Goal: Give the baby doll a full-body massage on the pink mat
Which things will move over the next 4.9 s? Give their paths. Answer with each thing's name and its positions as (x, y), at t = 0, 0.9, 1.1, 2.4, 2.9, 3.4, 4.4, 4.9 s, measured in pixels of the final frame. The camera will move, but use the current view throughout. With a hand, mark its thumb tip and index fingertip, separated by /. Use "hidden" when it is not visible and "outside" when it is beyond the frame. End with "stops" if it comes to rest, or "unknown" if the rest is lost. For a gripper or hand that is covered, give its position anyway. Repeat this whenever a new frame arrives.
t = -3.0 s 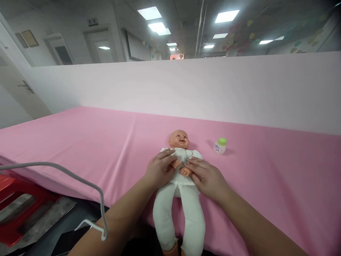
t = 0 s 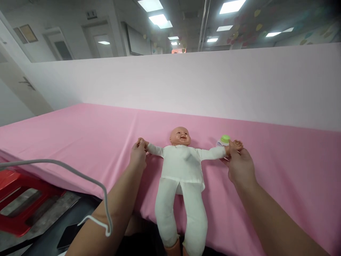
left hand: (144, 140)/(146, 141) (159, 142)/(159, 141) (171, 149)/(171, 144) (146, 145)/(144, 147) (144, 149)/(130, 144) (145, 153)/(137, 145) outside/(160, 233) outside/(153, 248)
right hand: (231, 144)/(230, 145) (213, 151)/(229, 138) (205, 155)/(213, 142) (222, 149)/(225, 147) (222, 154)/(224, 154) stops

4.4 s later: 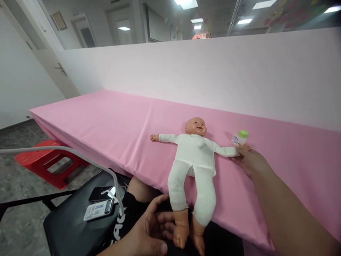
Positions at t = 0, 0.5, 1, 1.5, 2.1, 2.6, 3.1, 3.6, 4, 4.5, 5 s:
left hand: (164, 255)/(170, 199) (155, 232)/(166, 206) (157, 226)/(161, 207) (163, 194)/(170, 183) (182, 164)/(188, 162) (161, 203)/(168, 192) (156, 212)/(162, 201) (165, 189)/(173, 180) (184, 179)/(196, 169) (168, 199)/(177, 189) (159, 212)/(165, 201)
right hand: (234, 148)/(237, 147) (235, 148)/(236, 146) (235, 146)/(238, 144) (232, 142)/(242, 134) (199, 154)/(193, 148) (238, 141)/(237, 145) (239, 144)/(242, 147) (220, 146)/(223, 140) (203, 155)/(198, 147) (234, 140)/(234, 139) (240, 146)/(240, 145)

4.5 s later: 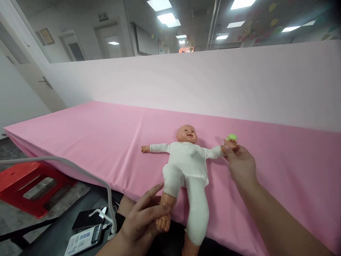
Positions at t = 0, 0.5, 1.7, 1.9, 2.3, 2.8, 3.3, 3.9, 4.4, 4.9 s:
left hand: (160, 222)/(169, 209) (151, 239)/(158, 223) (173, 197)/(180, 183) (166, 202)/(173, 189) (145, 214)/(150, 201) (147, 214)/(151, 199) (172, 203)/(178, 188) (161, 220)/(167, 201) (159, 248)/(165, 232) (161, 227)/(167, 211)
right hand: (224, 147)/(224, 146) (232, 152)/(232, 151) (199, 160)/(195, 152) (207, 155)/(205, 148) (228, 151)/(230, 158) (230, 147)/(230, 151) (202, 159)/(199, 154) (216, 152)/(218, 148) unknown

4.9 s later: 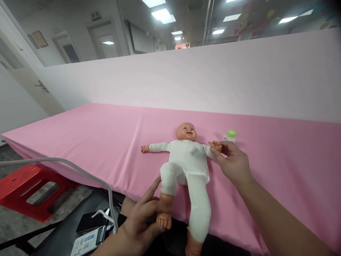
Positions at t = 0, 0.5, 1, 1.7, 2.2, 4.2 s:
left hand: (163, 227)/(169, 211) (172, 201)/(177, 189) (160, 220)/(165, 203) (161, 255)/(169, 231) (165, 255)/(174, 231) (161, 250)/(167, 223)
right hand: (213, 150)/(215, 144) (198, 162)/(193, 160) (218, 146)/(221, 142) (229, 147)/(231, 149) unknown

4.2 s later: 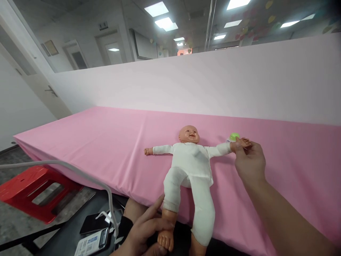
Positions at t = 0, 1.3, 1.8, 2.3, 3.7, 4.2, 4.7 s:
left hand: (165, 251)/(172, 224) (163, 250)/(170, 226) outside/(173, 238) (157, 246)/(165, 230) (150, 153)/(147, 153) (153, 147)/(149, 145) (178, 143)/(179, 139)
right hand: (233, 144)/(238, 142) (221, 150)/(225, 145) unknown

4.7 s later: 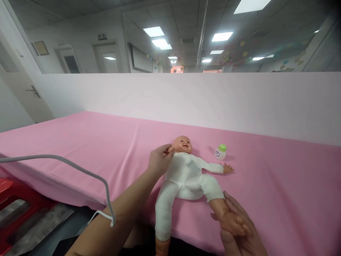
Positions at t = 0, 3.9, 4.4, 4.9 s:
left hand: (173, 152)/(174, 149) (174, 158)/(175, 151) (178, 163)/(180, 157) (155, 145)/(155, 146)
right hand: (222, 228)/(227, 200) (213, 231)/(210, 204) (202, 206)/(202, 186) outside/(211, 237)

